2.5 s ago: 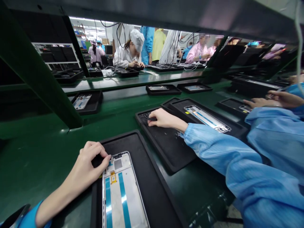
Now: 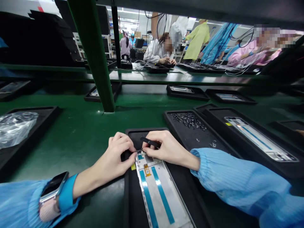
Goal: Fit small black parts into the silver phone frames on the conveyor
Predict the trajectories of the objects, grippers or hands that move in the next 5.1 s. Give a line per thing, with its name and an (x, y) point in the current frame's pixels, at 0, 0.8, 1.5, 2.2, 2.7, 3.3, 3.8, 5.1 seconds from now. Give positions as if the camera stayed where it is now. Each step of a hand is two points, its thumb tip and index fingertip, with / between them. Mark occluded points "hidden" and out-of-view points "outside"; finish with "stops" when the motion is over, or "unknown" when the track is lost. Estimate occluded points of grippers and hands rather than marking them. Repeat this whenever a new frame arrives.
black pen-like tool: (151, 142) (149, 146) (150, 143) (148, 145) (144, 153) (150, 138) (163, 124) (153, 134)
left hand: (135, 152)/(134, 156) (134, 151)/(135, 154) (136, 149)/(139, 149) (135, 148)/(138, 150) (134, 152)/(141, 152) (137, 153)/(140, 156) (134, 156)/(141, 155) (132, 151)/(138, 154)
right hand: (147, 148)/(145, 151) (146, 148)/(148, 152) (146, 149)/(145, 151) (146, 148)/(146, 151) (146, 153)/(144, 154) (147, 148)/(145, 150) (149, 125)/(147, 139) (143, 140)/(145, 143)

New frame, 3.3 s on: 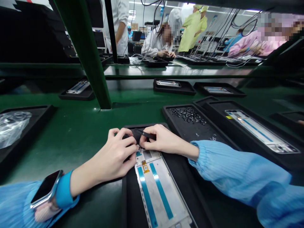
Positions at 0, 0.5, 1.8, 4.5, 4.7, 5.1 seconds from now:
black tray with silver phone frame: (158, 177) (158, 177) (158, 177) (135, 95) (137, 83) (137, 83)
black tray with silver phone frame: (173, 86) (173, 86) (173, 86) (147, 68) (136, 143) (138, 174)
black pen-like tool: (147, 135) (160, 120) (150, 130) hidden (185, 139) (190, 124)
left hand: (135, 150)/(138, 153) (131, 153)/(139, 152) (130, 149)/(135, 151) (129, 103)/(129, 99) (126, 97)/(126, 95) (128, 125)/(126, 120)
right hand: (145, 145)/(143, 147) (145, 121)/(144, 136) (140, 137)/(142, 140) (172, 77)/(165, 76) (191, 121)/(174, 128) (185, 132)/(174, 134)

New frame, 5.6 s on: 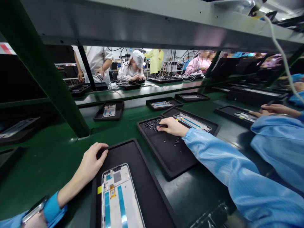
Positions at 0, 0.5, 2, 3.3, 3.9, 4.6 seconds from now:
black pen-like tool: (162, 125) (162, 125) (125, 184) (124, 154) (124, 153) (121, 162)
small black part: hidden hidden (108, 173) (110, 166) (113, 167) (109, 174)
left hand: (108, 150)/(108, 148) (108, 150)/(108, 148) (107, 170)/(109, 181) (108, 167)/(110, 170) (105, 167)/(109, 162) (104, 176)/(108, 177)
right hand: (159, 130)/(158, 130) (158, 129)/(156, 129) (118, 164)/(109, 171) (113, 164)/(111, 166) (117, 162)/(115, 166) (117, 170)/(114, 174)

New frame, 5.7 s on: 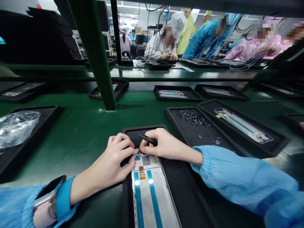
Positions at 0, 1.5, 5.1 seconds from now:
black tray with silver phone frame: (176, 94) (176, 94) (148, 158)
black pen-like tool: (148, 139) (153, 133) hidden
left hand: (134, 154)/(139, 155) (135, 153)/(136, 160) (132, 93)/(133, 96)
right hand: (145, 149)/(142, 152) (142, 142)/(143, 144) (186, 211)/(179, 204)

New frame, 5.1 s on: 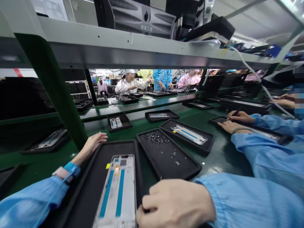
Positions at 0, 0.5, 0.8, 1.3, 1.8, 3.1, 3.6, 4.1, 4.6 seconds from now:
black tray with silver phone frame: (110, 189) (123, 195) (127, 195) stops
black pen-like tool: hidden (157, 139) (150, 134) (150, 137) (145, 139) (119, 165) (124, 161) (133, 169) (131, 176)
small black part: hidden hidden hidden hidden hidden (107, 171) (115, 166) (124, 175) (126, 174)
left hand: (105, 132)/(108, 133) (103, 158)/(104, 156) (105, 160)/(107, 157) (105, 160)/(106, 156) (107, 160)/(107, 155) (105, 174)/(107, 177) (108, 174)/(112, 171) (119, 185)/(125, 171) (118, 184)/(125, 173)
right hand: outside/(142, 227) (155, 144)/(152, 146) (149, 138)/(147, 138) (149, 139)/(149, 140) (146, 141)/(143, 139) (109, 171)/(110, 172) (118, 168)/(116, 169) (132, 172)/(128, 173) (131, 175)/(129, 175)

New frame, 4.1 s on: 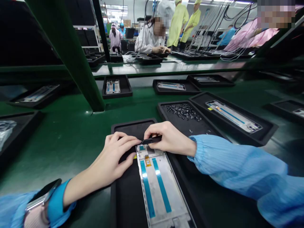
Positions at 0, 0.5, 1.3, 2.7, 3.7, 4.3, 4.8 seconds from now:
black tray with silver phone frame: (151, 174) (151, 174) (151, 174) (151, 174) (151, 174) (140, 135) (135, 115)
black tray with silver phone frame: (175, 87) (175, 87) (175, 87) (175, 87) (175, 87) (151, 88) (149, 81)
black pen-like tool: (152, 140) (149, 146) (150, 129) (154, 124) (154, 124) hidden hidden
left hand: (135, 153)/(143, 140) (134, 152)/(142, 142) (131, 150)/(144, 145) (133, 147)/(141, 147) (134, 147)/(141, 147) unknown
right hand: (150, 143)/(146, 143) (149, 145)/(147, 145) (148, 140)/(147, 142) (143, 133)/(147, 134) (144, 131)/(148, 133) (146, 90)/(147, 89) (143, 89)/(139, 85)

